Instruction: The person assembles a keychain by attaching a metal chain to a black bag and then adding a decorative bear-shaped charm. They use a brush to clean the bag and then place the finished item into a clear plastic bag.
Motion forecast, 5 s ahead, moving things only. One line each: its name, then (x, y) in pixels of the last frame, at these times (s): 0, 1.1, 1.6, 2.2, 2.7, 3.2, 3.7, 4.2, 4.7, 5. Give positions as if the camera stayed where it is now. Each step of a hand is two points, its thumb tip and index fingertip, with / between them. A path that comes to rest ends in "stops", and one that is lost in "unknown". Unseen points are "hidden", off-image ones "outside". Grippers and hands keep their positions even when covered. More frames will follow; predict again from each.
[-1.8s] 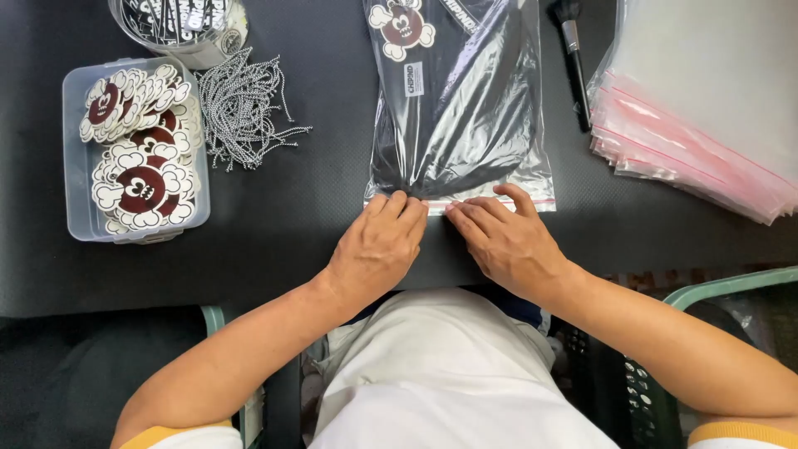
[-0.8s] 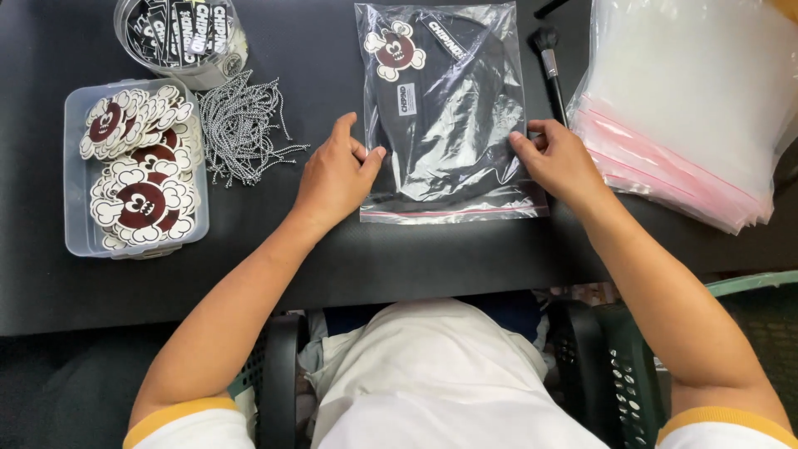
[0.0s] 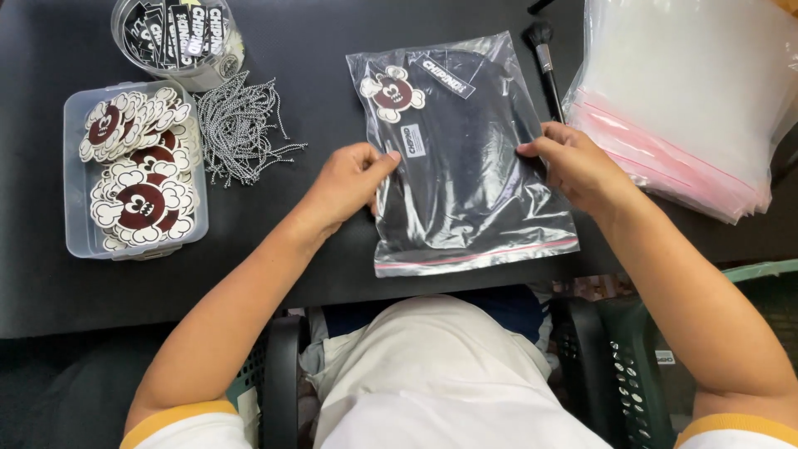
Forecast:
black pouch in clear zip bag: (459, 152) hidden (703, 231) (764, 410) (704, 373) stops

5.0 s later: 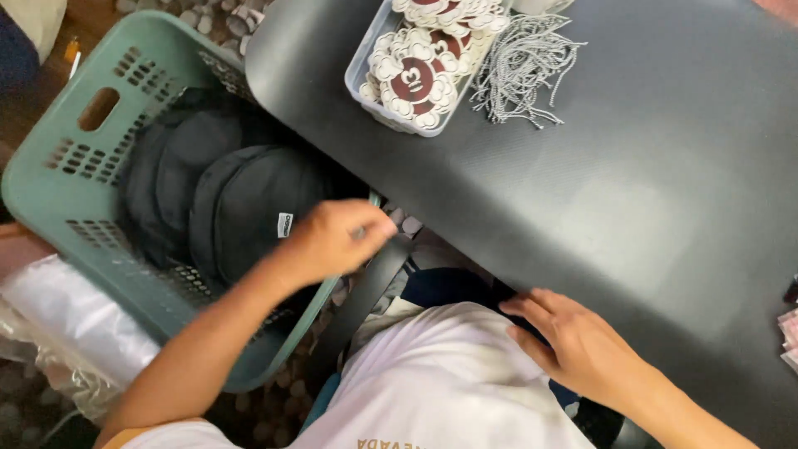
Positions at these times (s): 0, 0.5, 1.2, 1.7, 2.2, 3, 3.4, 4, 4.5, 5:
black pouch with red lining: (259, 218) (292, 215) (208, 179) (368, 166) outside outside outside outside outside (781, 250)
left hand: (380, 226)/(382, 229) (278, 173)/(261, 171) (145, 153)/(127, 149) unknown
right hand: (510, 335)/(501, 312) (365, 254)/(369, 242) (328, 217)/(356, 154) (432, 288)/(460, 228) (792, 308)/(765, 313) (729, 297)/(730, 298) (673, 265)/(725, 245) (710, 205)/(727, 191) (718, 310)/(750, 309) (694, 299)/(741, 281)

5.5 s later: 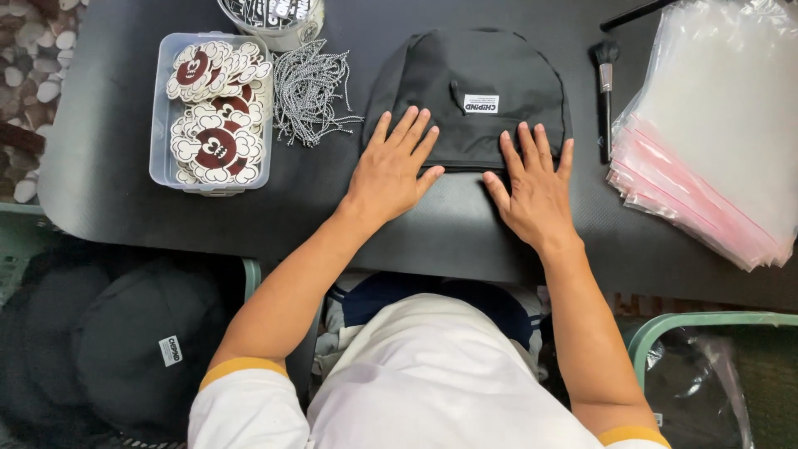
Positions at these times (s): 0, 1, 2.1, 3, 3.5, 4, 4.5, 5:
short silver chain: hidden hidden (305, 52) (429, 122) (469, 127) (430, 148) (412, 147) hidden
left hand: (447, 170)/(438, 130) (361, 99)/(338, 98) (300, 37)/(297, 43) (419, 93)/(422, 60) (399, 127)/(404, 115) (386, 168)/(373, 146) (380, 167)/(374, 151) (380, 169)/(370, 143)
right hand: (484, 173)/(503, 136) (492, 138)/(505, 112) (489, 139)/(505, 111) (436, 141)/(441, 116) (476, 137)/(473, 135) (418, 175)/(416, 165) (404, 173)/(406, 165) (411, 174)/(412, 148)

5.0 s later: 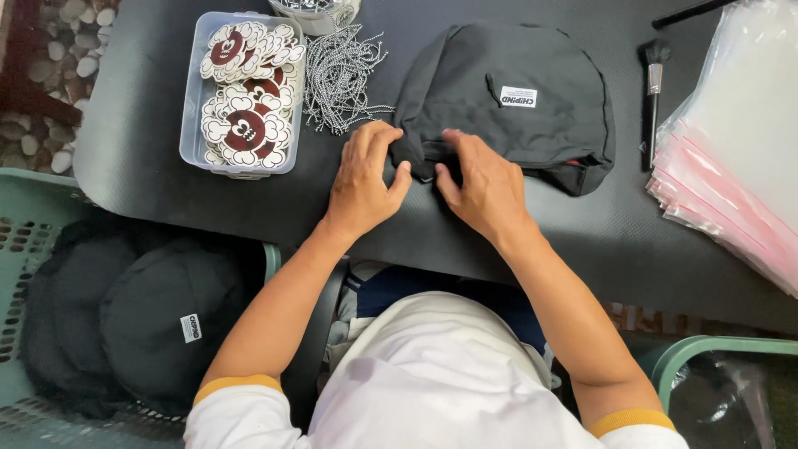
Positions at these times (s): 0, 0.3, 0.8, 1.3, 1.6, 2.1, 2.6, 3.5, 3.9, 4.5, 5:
left hand: (407, 162)/(399, 135) (421, 165)/(396, 136) (392, 148)/(371, 115) (399, 150)/(370, 118) (401, 151)/(369, 114) (405, 151)/(380, 114) (404, 150)/(395, 130) (413, 159)/(406, 137) (414, 153)/(408, 134) (422, 129)/(412, 135) (416, 132)/(412, 132)
right hand: (439, 169)/(441, 142) (446, 144)/(452, 139) (444, 136)/(450, 128) (424, 150)/(427, 147) (414, 157)/(421, 144) (404, 149)/(414, 147) (419, 130)/(422, 140) (420, 136)/(425, 148) (430, 136)/(434, 150) (422, 151)/(429, 144) (441, 114)/(427, 101)

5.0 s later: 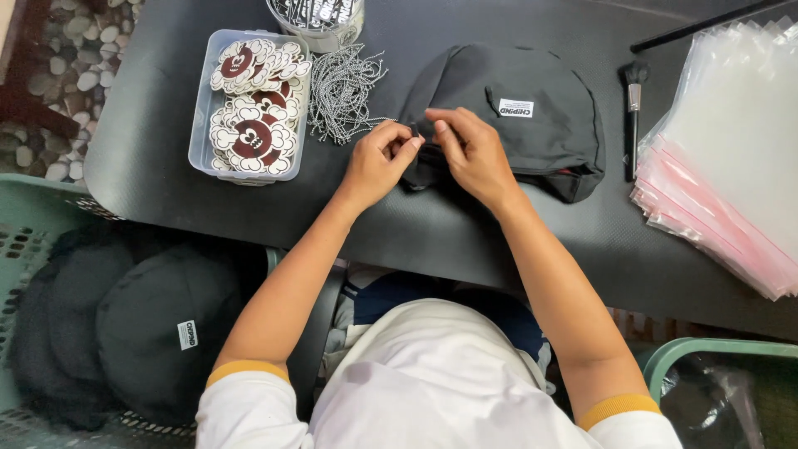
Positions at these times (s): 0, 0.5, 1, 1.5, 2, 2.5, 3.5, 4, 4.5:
short silver chain: hidden (436, 133) (421, 132) (423, 132) (421, 133) (422, 135) (418, 141) stops
left hand: (416, 142)/(413, 142) (403, 134)/(408, 133) (402, 136)/(408, 135) (429, 156)/(431, 153) (417, 153)/(415, 153) (414, 158)/(416, 150) (415, 161)/(410, 157) (410, 156)/(410, 154) (406, 155)/(409, 151)
right hand: (440, 125)/(428, 113) (452, 130)/(449, 122) (425, 153)/(423, 138) (420, 157)/(425, 148) (419, 156)/(423, 147) (418, 157)/(424, 146) (416, 158)/(424, 152) (423, 153)/(422, 146) (438, 138)/(435, 132)

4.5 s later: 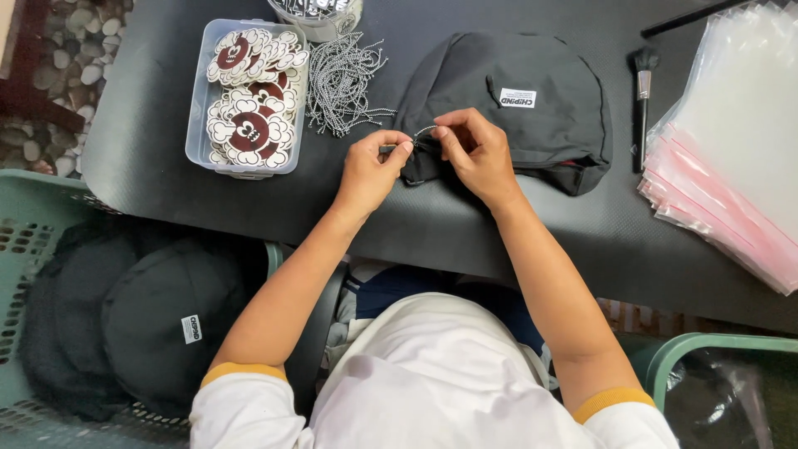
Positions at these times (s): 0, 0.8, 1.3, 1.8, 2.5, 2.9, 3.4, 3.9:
short silver chain: (419, 132) (422, 144) (420, 144) (419, 143) (418, 143) (418, 142) (417, 143) (419, 149)
right hand: (439, 130)/(436, 123) (427, 149)/(435, 150) (422, 148)/(427, 146) (424, 143)/(428, 141) (423, 142)/(428, 143) (423, 141)/(427, 142) (422, 142)/(427, 142) (417, 151)/(424, 148)

